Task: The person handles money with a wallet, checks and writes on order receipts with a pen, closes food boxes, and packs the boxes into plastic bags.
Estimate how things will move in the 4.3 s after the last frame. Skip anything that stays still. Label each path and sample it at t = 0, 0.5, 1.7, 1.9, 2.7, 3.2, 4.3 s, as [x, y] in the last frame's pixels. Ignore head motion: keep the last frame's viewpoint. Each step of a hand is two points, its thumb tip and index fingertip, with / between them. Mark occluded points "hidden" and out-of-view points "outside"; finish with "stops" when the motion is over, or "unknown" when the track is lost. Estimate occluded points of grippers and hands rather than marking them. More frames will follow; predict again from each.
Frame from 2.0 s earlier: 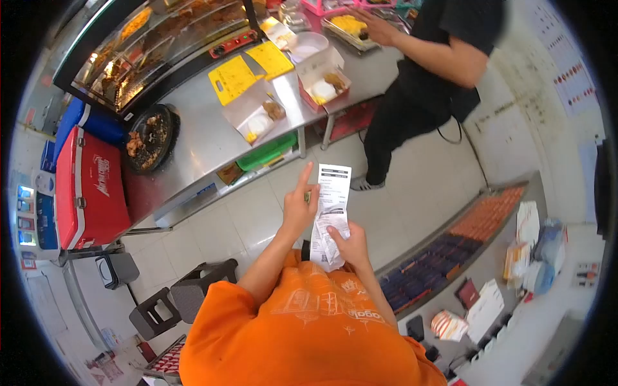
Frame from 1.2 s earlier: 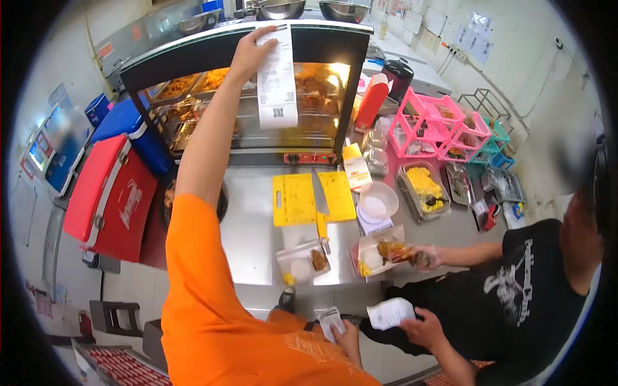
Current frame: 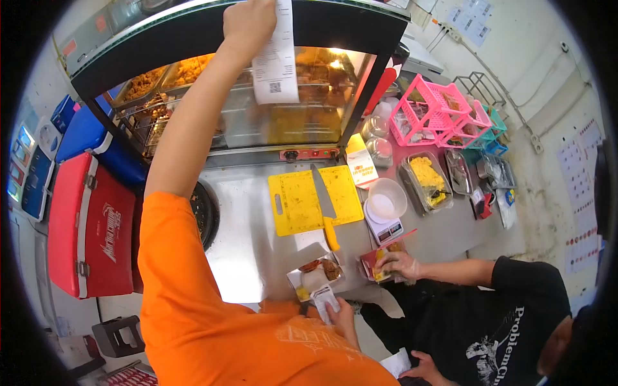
long white receipt with QR code: [275, 56] [265, 43] [285, 45] [283, 53] [283, 53] [283, 53] hidden
crumpled white receipt: [324, 303] [316, 303] [313, 300] [349, 276] [407, 346] outside outside
green banknote: hidden hidden hidden [309, 211] [402, 341] outside outside
left hand: [264, 9]/[263, 10] [272, 9]/[271, 4] outside [316, 185]/[324, 171] [404, 346]/[417, 326] outside outside
right hand: [327, 304]/[332, 300] [318, 303]/[323, 298] [320, 302]/[326, 293] [357, 282]/[354, 268] [401, 350]/[401, 348] outside outside

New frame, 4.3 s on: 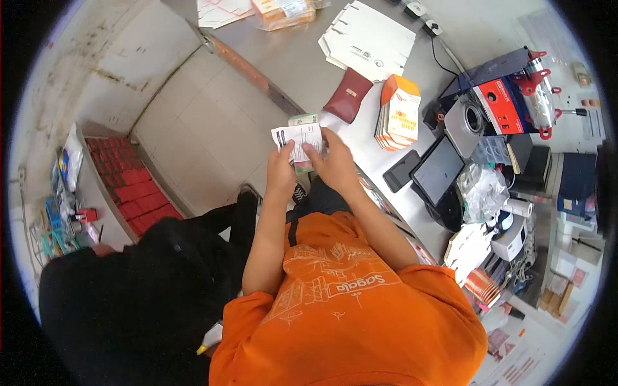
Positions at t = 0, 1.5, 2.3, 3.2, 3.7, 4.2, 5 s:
crumpled white receipt: [297, 141] [369, 111] hidden [377, 72] [344, 77] [338, 96] [342, 96]
green banknote: [303, 124] [375, 102] hidden [375, 67] [360, 69] [344, 89] hidden
maroon zip wallet: [348, 95] [354, 88] [341, 93] [333, 99] [324, 97] [337, 103] [337, 110]
left hand: [292, 142]/[301, 140] [366, 100]/[359, 77] [342, 97]/[342, 72] [348, 89]/[343, 76] [340, 89]/[341, 77] [336, 90]/[345, 76] [337, 104]/[340, 81]
right hand: [308, 147]/[320, 133] [372, 109]/[374, 109] [351, 88]/[352, 90] [370, 76]/[379, 68] [355, 92]/[351, 77] [345, 108]/[339, 100] [355, 89]/[365, 89]

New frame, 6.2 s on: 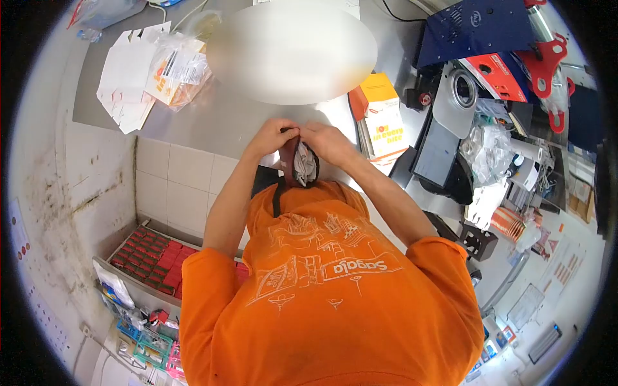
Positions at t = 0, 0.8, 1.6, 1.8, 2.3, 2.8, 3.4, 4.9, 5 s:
maroon zip wallet: [300, 160] [304, 162] [307, 168] [292, 171] [284, 177] [283, 180] [301, 171] [321, 176] [322, 176]
left hand: [297, 129]/[298, 132] [297, 124]/[299, 127] [295, 134]/[296, 134] [289, 171]/[289, 157] [277, 175]/[278, 162] [280, 177]/[276, 155] [295, 190]/[290, 187] [311, 177]/[308, 171] [311, 178]/[309, 173]
right hand: [304, 141]/[304, 137] [304, 146]/[307, 142] [316, 161]/[314, 156] [303, 181]/[303, 175] [296, 179]/[299, 175] [287, 172]/[292, 173] [309, 171]/[315, 169] [328, 172]/[330, 172] [331, 171]/[335, 170]

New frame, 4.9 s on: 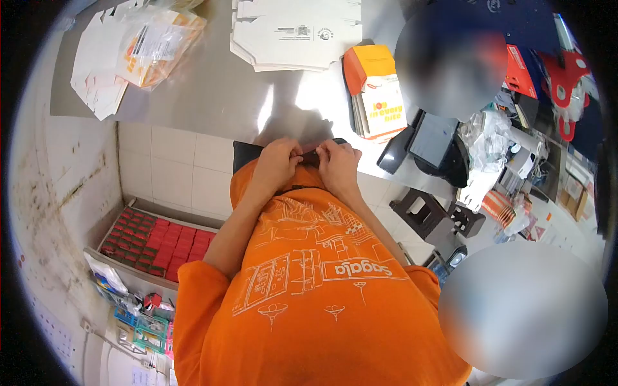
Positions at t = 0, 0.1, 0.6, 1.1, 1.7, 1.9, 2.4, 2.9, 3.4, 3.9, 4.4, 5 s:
maroon zip wallet: [311, 156] [313, 157] [316, 151] [319, 152] [327, 151] [417, 172] [487, 132] hidden hidden hidden hidden hidden
white order receipt with tapered top: hidden hidden hidden hidden hidden hidden hidden [229, 303] [229, 303] [230, 305] [195, 330] [184, 313]
left hand: [300, 157]/[297, 152] [300, 159]/[298, 153] [294, 148]/[293, 142] [324, 152]/[322, 145] [343, 145]/[343, 141] [351, 110]/[352, 97] [217, 147]/[219, 142] [238, 218]/[239, 215] [253, 273]/[253, 270] [228, 303]/[243, 302] [196, 327]/[202, 326] [184, 306]/[190, 313]
right hand: [319, 152]/[321, 152] [323, 152]/[327, 151] [328, 158]/[333, 139] [327, 160]/[331, 153] [332, 160]/[336, 152] [425, 187]/[425, 189] [486, 150]/[487, 157] [140, 289]/[136, 291] outside [150, 349]/[150, 348] [173, 304]/[169, 302] [177, 310]/[176, 309]

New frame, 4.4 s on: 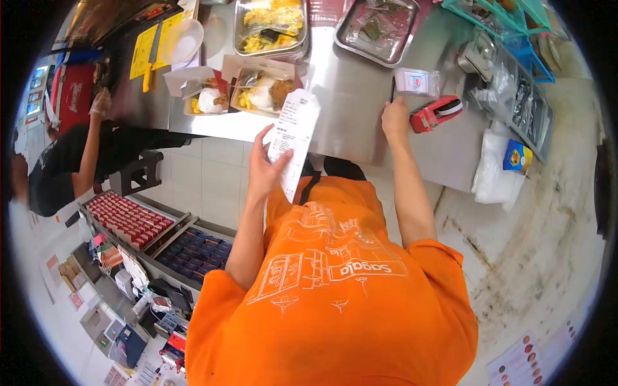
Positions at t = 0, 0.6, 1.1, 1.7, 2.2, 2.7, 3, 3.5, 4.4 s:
white order receipt with tapered top: [293, 141] [348, 113] [343, 109] [342, 108] [340, 109] [330, 109] [331, 106] [331, 106] [337, 109]
black pen: [393, 91] [384, 127] [355, 111] [366, 113] [361, 120] [315, 105] [230, 87] [254, 84] [357, 126]
left hand: [290, 151]/[282, 133] [343, 127]/[339, 100] [339, 124]/[334, 101] [336, 123]/[332, 102] [335, 125]/[331, 102] [325, 127]/[322, 106] [324, 131]/[324, 108] [323, 128]/[322, 109] [334, 134]/[329, 104]
right hand: [386, 103]/[396, 102] [368, 118]/[370, 118] [341, 109]/[345, 109] [352, 107]/[355, 108] [347, 116]/[351, 116] [316, 107]/[319, 106] [247, 92]/[249, 81] [263, 87]/[272, 86] [347, 123]/[350, 124]

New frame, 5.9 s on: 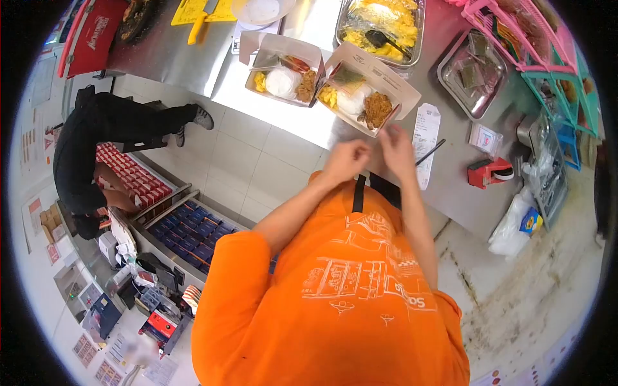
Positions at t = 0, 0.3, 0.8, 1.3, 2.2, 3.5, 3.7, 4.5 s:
large red food box with round logo: [359, 96] [376, 122] [386, 131] [388, 131] [381, 142] [395, 137] [397, 138] [386, 131]
left hand: [367, 154]/[368, 150] [336, 152]/[334, 138] [368, 122]/[372, 115] [360, 104]/[357, 93] [361, 144]/[358, 99] [391, 156]/[400, 119] [395, 157]/[401, 119] [367, 119]/[371, 109]
right hand: [383, 131]/[391, 128] [397, 149]/[399, 146] [383, 131]/[385, 122] [431, 135]/[432, 135] [403, 143]/[422, 130] [467, 183]/[462, 182] [444, 172]/[438, 169] [379, 158]/[383, 161]

